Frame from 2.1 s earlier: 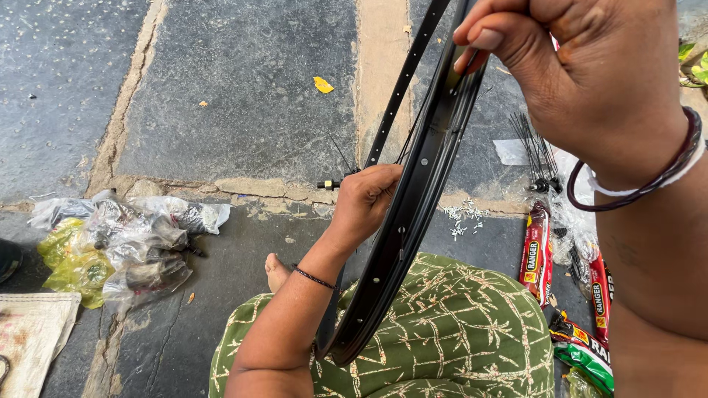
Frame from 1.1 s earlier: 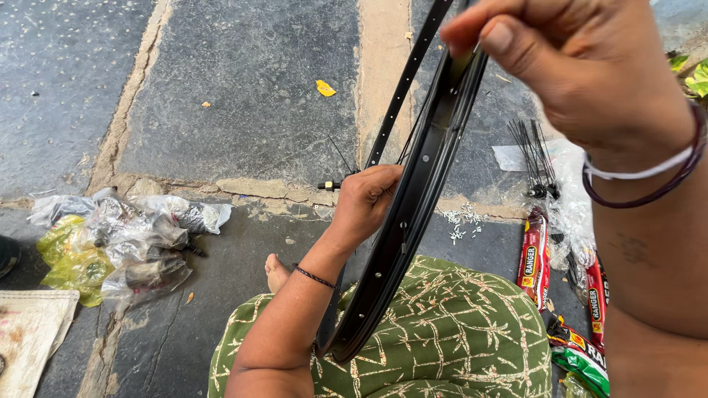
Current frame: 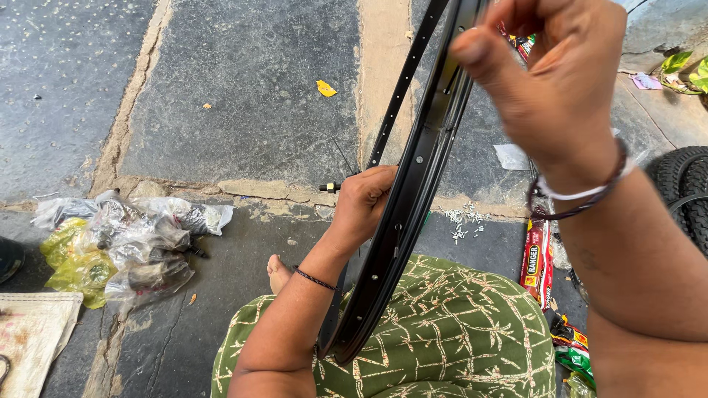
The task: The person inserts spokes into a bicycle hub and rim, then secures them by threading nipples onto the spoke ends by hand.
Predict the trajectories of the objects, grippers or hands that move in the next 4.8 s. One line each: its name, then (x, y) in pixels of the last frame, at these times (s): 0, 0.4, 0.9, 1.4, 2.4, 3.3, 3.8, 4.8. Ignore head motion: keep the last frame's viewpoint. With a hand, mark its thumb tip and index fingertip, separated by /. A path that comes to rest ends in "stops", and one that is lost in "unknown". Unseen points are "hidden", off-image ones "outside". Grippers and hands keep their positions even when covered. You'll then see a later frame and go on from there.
black bicycle rim: (409, 182) (411, 181) (412, 181) (414, 177) (425, 175) (431, 167) (432, 169) (444, 176)
silver spoke nipple: (483, 41) (485, 38) (481, 34) (489, 33) (504, 31) (510, 19) (512, 21) (527, 26)
silver spoke nipple: hidden hidden hidden hidden (505, 157) (397, 253) (407, 249) hidden
left hand: (401, 184)/(410, 172) (403, 183)/(410, 174) (403, 180)/(410, 171) (406, 182)/(413, 171) (409, 183)/(417, 171) (416, 182)/(419, 166) stops
right hand: (468, 45)/(476, 53) (458, 50)/(480, 54) (489, 47)/(482, 51) (477, 45)/(482, 44) (511, 160)/(508, 139) (427, 261)/(404, 263) (398, 269)/(399, 260) (391, 282)/(408, 259)

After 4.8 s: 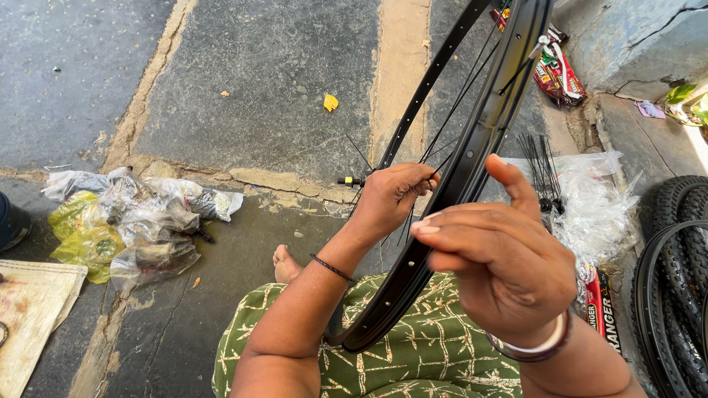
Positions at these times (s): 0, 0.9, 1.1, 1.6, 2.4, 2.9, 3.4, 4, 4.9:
black bicycle rim: (454, 177) (449, 178) (446, 179) (447, 178) (449, 179) (432, 167) (410, 173) (405, 146) (413, 128)
black bicycle hub with spokes: (371, 179) (372, 181) (373, 182) (369, 183) (368, 181) (368, 172) (441, 168) (453, 154) (446, 132)
silver spoke nipple: (541, 43) (533, 44) (524, 48) (525, 55) (534, 56) (492, 62) hidden hidden hidden
silver spoke nipple: hidden (446, 252) (443, 252) (448, 252) (444, 221) (442, 203) (427, 138) hidden hidden
left hand: (426, 184)/(434, 171) (427, 186)/(431, 171) (427, 186)/(433, 174) (424, 188)/(428, 174) (421, 186)/(433, 173) (412, 175)/(419, 156) (377, 294)/(340, 232) (407, 177)/(381, 118) (407, 171)/(382, 114)
right hand: (418, 254)/(435, 233) (440, 255)/(429, 235) (411, 243)/(444, 235) (420, 249)/(439, 239) (435, 261)/(465, 204) (409, 214)/(447, 214) (458, 151)/(471, 139) (443, 151)/(442, 142) (449, 94)/(413, 89)

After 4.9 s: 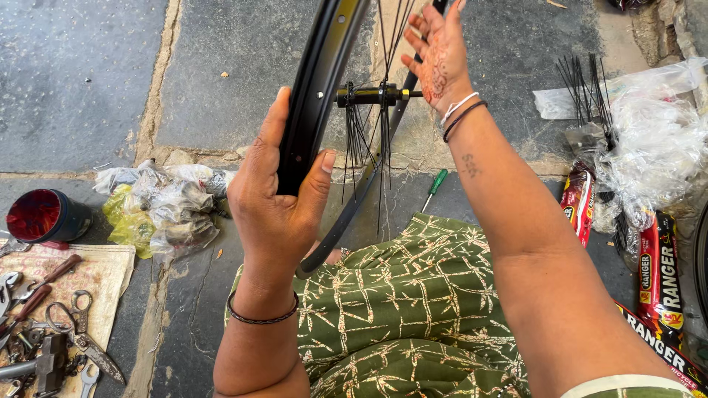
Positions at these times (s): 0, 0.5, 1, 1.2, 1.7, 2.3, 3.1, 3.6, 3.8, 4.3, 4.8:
black bicycle rim: (326, 99) (316, 102) (334, 101) (333, 105) (329, 107) (325, 113) (330, 131) (311, 140) (312, 143) (326, 135) (325, 134)
black bicycle hub with spokes: (371, 95) (351, 91) (368, 106) (364, 109) (391, 109) (365, 119) (384, 106) (380, 105) (389, 111) (418, 115) (412, 111)
left hand: (331, 150)/(279, 93) (329, 152)/(275, 100) (342, 156)/(293, 102) (343, 160)/(292, 98) (340, 162)/(290, 110) (337, 158)/(289, 107) (297, 156)/(255, 115) (273, 149)/(227, 109) (279, 145)/(230, 106) (288, 154)/(318, 143) (309, 169)/(321, 137)
right hand: (459, 9)/(423, 7) outside/(397, 2) (382, 98)/(407, 62) (367, 116)/(385, 81) (357, 51)/(353, 56) (294, 224)/(296, 210) (354, 174)/(371, 147) (367, 179)/(353, 168) (369, 185)/(373, 159) (373, 195)/(353, 147) (376, 171)/(355, 123)

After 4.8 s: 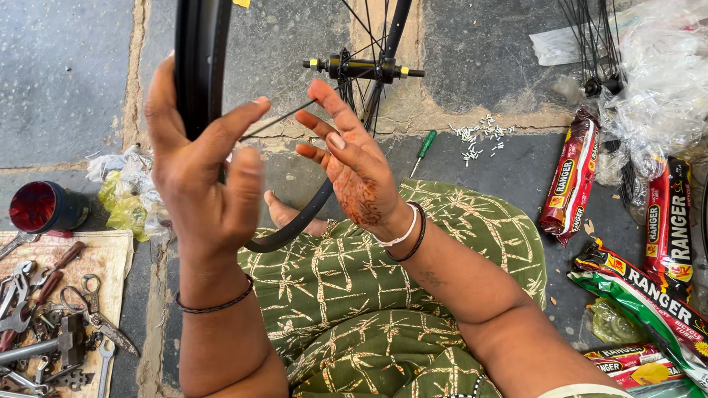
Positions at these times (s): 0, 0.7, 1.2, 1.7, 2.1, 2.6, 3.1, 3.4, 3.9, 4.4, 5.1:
black bicycle rim: (265, 105) (264, 105) (275, 105) (273, 103) (276, 103) (280, 103) (280, 99) (298, 85) (345, 80) (360, 79) (347, 91)
black bicycle hub with spokes: (363, 69) (364, 67) (359, 66) (367, 61) (367, 59) (366, 61) (357, 71) (368, 68) (359, 69) (352, 72) (346, 76)
left hand: (255, 146)/(260, 109) (287, 123)/(259, 129) (298, 109)/(265, 128) (301, 112)/(265, 126) (303, 111)/(266, 129) (300, 112)/(264, 127) (304, 115)/(270, 129) (316, 125)/(283, 130) (280, 181)/(267, 147) (286, 169)/(289, 182) (293, 166)/(296, 173)
right hand: (335, 140)/(315, 88) (344, 125)/(317, 84) (336, 142)/(339, 142) (389, 90)/(382, 83) (380, 85)/(381, 83) (353, 121)/(360, 122) (346, 153)/(335, 156) (378, 81)/(366, 82) (368, 85)/(361, 77) (365, 92)/(364, 90) (363, 82)/(365, 79)

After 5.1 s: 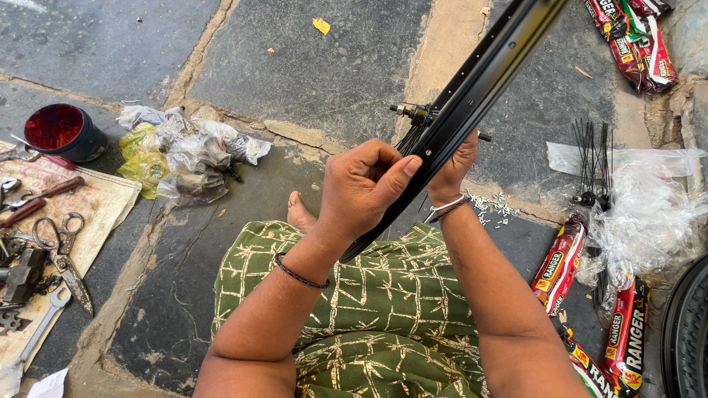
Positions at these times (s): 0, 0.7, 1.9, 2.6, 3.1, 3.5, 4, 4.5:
black bicycle rim: (448, 127) (454, 124) (413, 131) (354, 153) (372, 128) (364, 134) (372, 155) (427, 163)
black bicycle hub with spokes: (429, 118) (433, 119) (429, 143) (418, 147) (428, 142) (422, 143) (419, 144) (411, 151)
left hand: (417, 162)/(402, 172) (418, 163)/(406, 170) (384, 114)/(393, 116) (417, 155)/(416, 156) (429, 162)/(422, 160) (427, 163)/(425, 161) (418, 168)/(421, 164) (427, 173)/(433, 167)
right hand: (442, 128)/(444, 127) (443, 133)/(446, 127) (435, 117)/(423, 121) (525, 158)/(525, 152) (471, 221)/(473, 223) (483, 221)/(485, 220) (525, 180)/(522, 177) (526, 61)/(531, 43)

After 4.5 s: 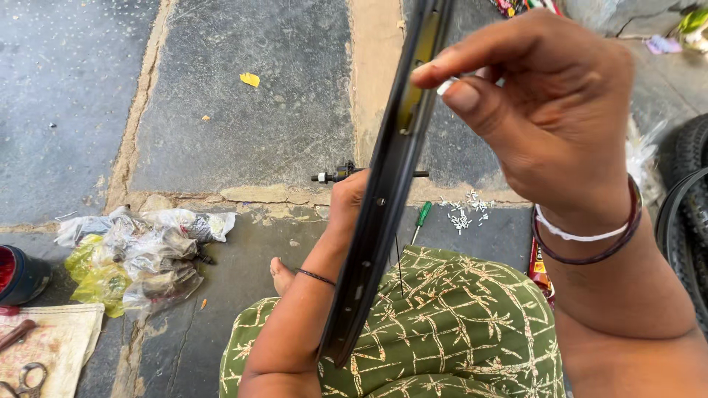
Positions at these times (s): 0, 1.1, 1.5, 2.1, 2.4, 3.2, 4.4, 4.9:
black bicycle rim: (384, 182) (404, 182) (409, 180) (408, 177) (412, 174) (413, 168) (421, 173) (438, 179)
silver spoke nipple: (446, 86) (421, 97) (428, 95) (437, 91) (422, 107) hidden (498, 50) (534, 41)
left hand: (387, 192)/(391, 184) (394, 179)/(399, 168) (396, 178)/(399, 167) (395, 178)/(400, 166) (397, 178)/(402, 166) (398, 176)/(402, 164) (401, 174)/(406, 163) (409, 176)/(413, 163)
right hand: (457, 85)/(455, 65) (421, 114)/(415, 89) (434, 106)/(428, 83) (402, 111)/(431, 76) (420, 108)/(434, 81) (408, 115)/(426, 93) (505, 329)/(489, 286) (514, 293)/(501, 270)

